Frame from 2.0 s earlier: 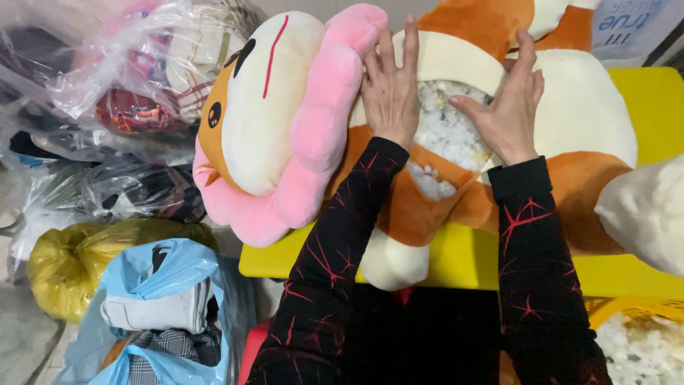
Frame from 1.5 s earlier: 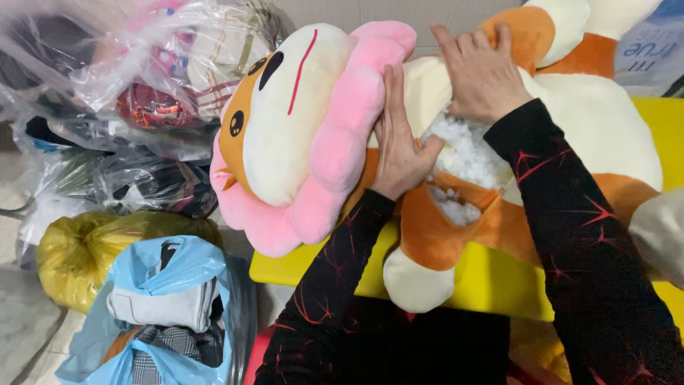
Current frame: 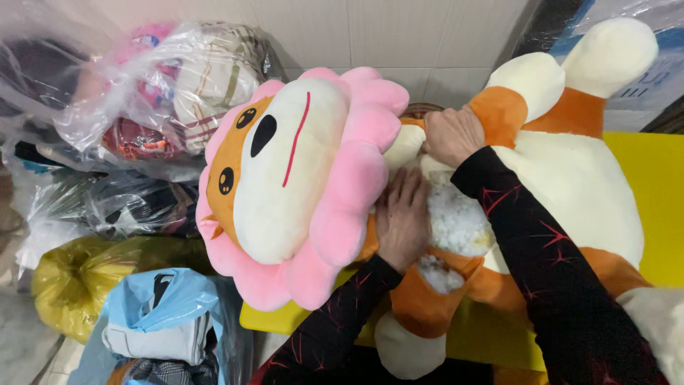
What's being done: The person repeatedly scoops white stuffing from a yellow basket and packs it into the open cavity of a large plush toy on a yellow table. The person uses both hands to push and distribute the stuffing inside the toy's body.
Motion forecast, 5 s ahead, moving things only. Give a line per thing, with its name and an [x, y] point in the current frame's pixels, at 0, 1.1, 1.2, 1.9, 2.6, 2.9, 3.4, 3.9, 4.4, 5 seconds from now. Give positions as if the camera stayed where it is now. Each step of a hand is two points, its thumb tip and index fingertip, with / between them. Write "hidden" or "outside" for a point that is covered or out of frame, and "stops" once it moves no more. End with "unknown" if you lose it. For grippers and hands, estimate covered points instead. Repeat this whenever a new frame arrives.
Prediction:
large plush lion with pink mane: [438, 203] [459, 204] [457, 204] [466, 201] [466, 204] [453, 200] [458, 203] [454, 201] [456, 203] [458, 193]
left hand: [424, 209]/[423, 182] [465, 177]/[489, 97] [442, 153]/[484, 95] [479, 151]/[495, 71] [488, 167]/[483, 78] [484, 109]/[460, 95] [479, 146]/[468, 130] [483, 108]/[466, 90] [483, 165]/[460, 129] [477, 156]/[464, 122]
right hand: [424, 142]/[435, 134] [475, 190]/[548, 128] [494, 173]/[543, 129] [498, 161]/[556, 125] [515, 175]/[555, 109] [488, 160]/[544, 112] [501, 143]/[521, 118] [480, 163]/[532, 110] [497, 134]/[559, 88] [521, 158]/[533, 140]

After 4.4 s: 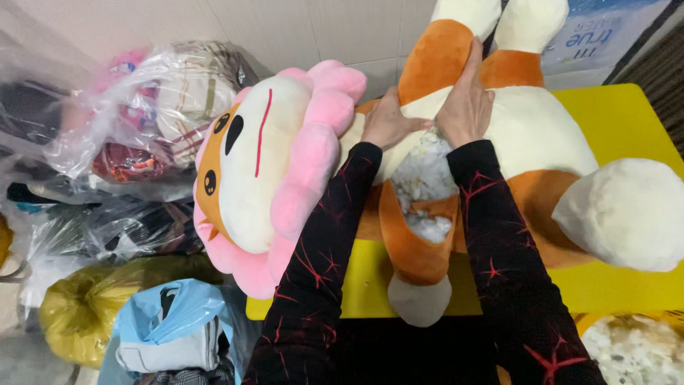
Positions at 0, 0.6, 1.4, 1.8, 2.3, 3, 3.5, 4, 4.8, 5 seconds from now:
large plush lion with pink mane: [411, 166] [410, 155] [408, 154] [411, 158] [415, 161] [411, 159] [412, 151] stops
left hand: [427, 125]/[403, 96] [419, 117]/[403, 87] [422, 112]/[385, 63] [411, 101]/[384, 64] [409, 103]/[391, 67] [407, 103]/[392, 68] [407, 106]/[392, 70] [402, 114]/[398, 81] [395, 198]/[401, 174] [396, 191]/[402, 169]
right hand: [437, 94]/[478, 39] [462, 113]/[469, 94] [473, 102]/[498, 55] [459, 154]/[491, 98] [471, 119]/[495, 81] [439, 177]/[437, 152] [455, 128]/[468, 102] [488, 202]/[464, 173] [414, 231]/[437, 221] [417, 232]/[452, 231]

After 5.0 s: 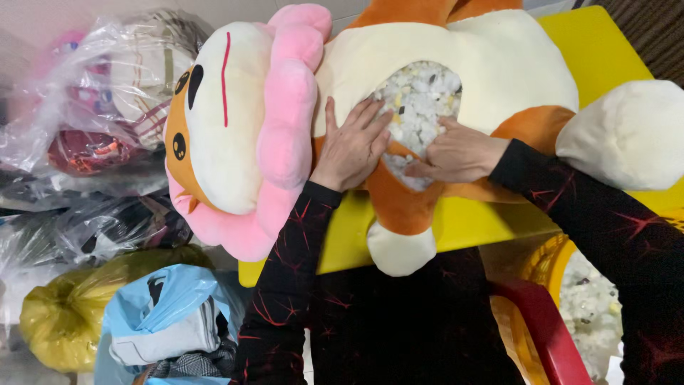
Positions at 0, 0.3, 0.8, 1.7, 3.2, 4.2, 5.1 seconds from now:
large plush lion with pink mane: [401, 107] [395, 97] [360, 96] [360, 96] [360, 96] [380, 89] [380, 83]
large handful of speckled white stuffing: hidden hidden hidden hidden [494, 145] [407, 110] hidden
left hand: [385, 135]/[388, 114] [390, 141]/[396, 124] [617, 273]/[654, 262] [657, 340]/[666, 330] [484, 158]/[465, 110] [386, 125]/[380, 129] [359, 151]/[387, 125]
right hand: [411, 175]/[445, 171] [414, 164]/[421, 149] outside outside [494, 196]/[527, 161] [422, 111]/[423, 87] [427, 133]/[407, 126]

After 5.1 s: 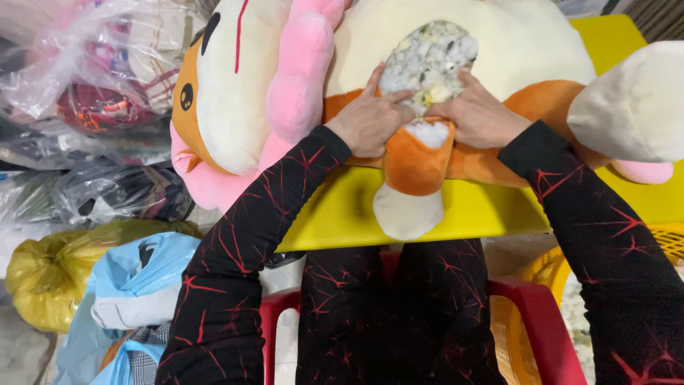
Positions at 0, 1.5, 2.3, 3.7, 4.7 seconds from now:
large plush lion with pink mane: [408, 73] [404, 78] [406, 85] [403, 84] [401, 91]
left hand: [381, 134]/[413, 111] [387, 140]/[401, 122] [383, 164]/[404, 140] [389, 131]/[383, 135] [423, 139]/[394, 151]
right hand: [449, 126]/[430, 118] [441, 136]/[430, 126] [454, 138]/[435, 133] [419, 114]/[418, 106] [481, 136]/[463, 111]

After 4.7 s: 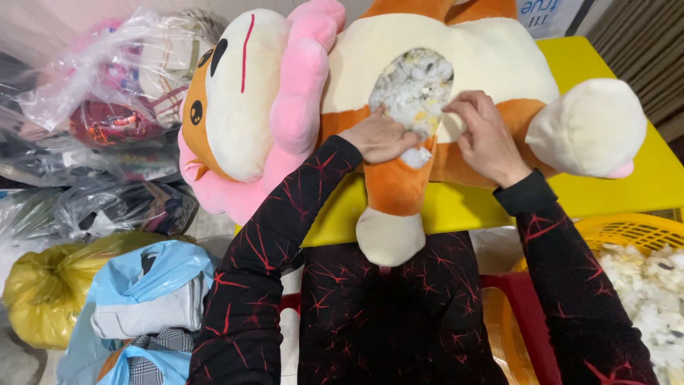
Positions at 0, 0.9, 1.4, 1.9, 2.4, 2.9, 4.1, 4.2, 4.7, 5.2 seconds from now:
large plush lion with pink mane: [395, 94] [398, 86] [392, 95] [403, 90] [394, 91] [374, 98] [374, 98] [374, 98] [374, 98] [404, 100]
small handful of white stuffing: hidden hidden hidden hidden hidden hidden [652, 318] [656, 316] [628, 298] [472, 85]
left hand: [417, 137]/[390, 150] [445, 176]/[420, 162] [423, 202]/[412, 175] [385, 143]/[388, 128] [407, 146]/[410, 126] [609, 299]/[631, 287] [651, 342]/[656, 293] [639, 326]/[653, 302] [602, 288]/[624, 270] [424, 98]/[437, 83]
right hand: [469, 133]/[452, 110] [437, 171]/[460, 134] [429, 143]/[423, 128] [400, 134]/[412, 156] [451, 189]/[448, 167] outside [655, 328]/[653, 307] [669, 328]/[671, 306] [624, 309]/[635, 287] [477, 106]/[485, 85]

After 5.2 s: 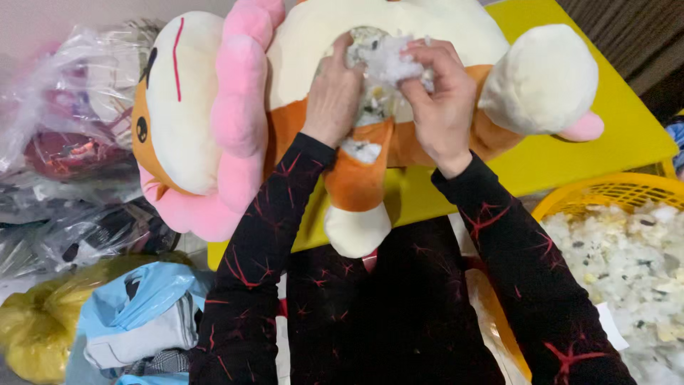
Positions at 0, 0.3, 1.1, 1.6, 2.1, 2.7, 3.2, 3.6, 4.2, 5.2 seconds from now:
large plush lion with pink mane: [351, 86] [345, 81] [352, 66] [339, 59] [337, 76] [325, 73] [330, 76] [349, 83] [346, 86] [352, 93]
small handful of white stuffing: [393, 62] [343, 76] hidden hidden hidden hidden hidden hidden hidden hidden
left hand: [357, 81]/[366, 64] [321, 107]/[329, 59] [356, 72]/[354, 61] [324, 99]/[331, 71] [333, 169]/[327, 148] [245, 84]/[241, 52] [252, 95]/[241, 58] [358, 35]/outside [326, 37]/[315, 40] [347, 11]/[340, 10]
right hand: [404, 82]/[404, 59] [349, 89]/[348, 70] [373, 64]/[367, 51] [378, 106]/[375, 82] [354, 145]/[326, 106] [283, 65]/[280, 38] [296, 72]/[287, 51] [395, 11]/outside [347, 24]/[346, 2] [356, 7]/outside

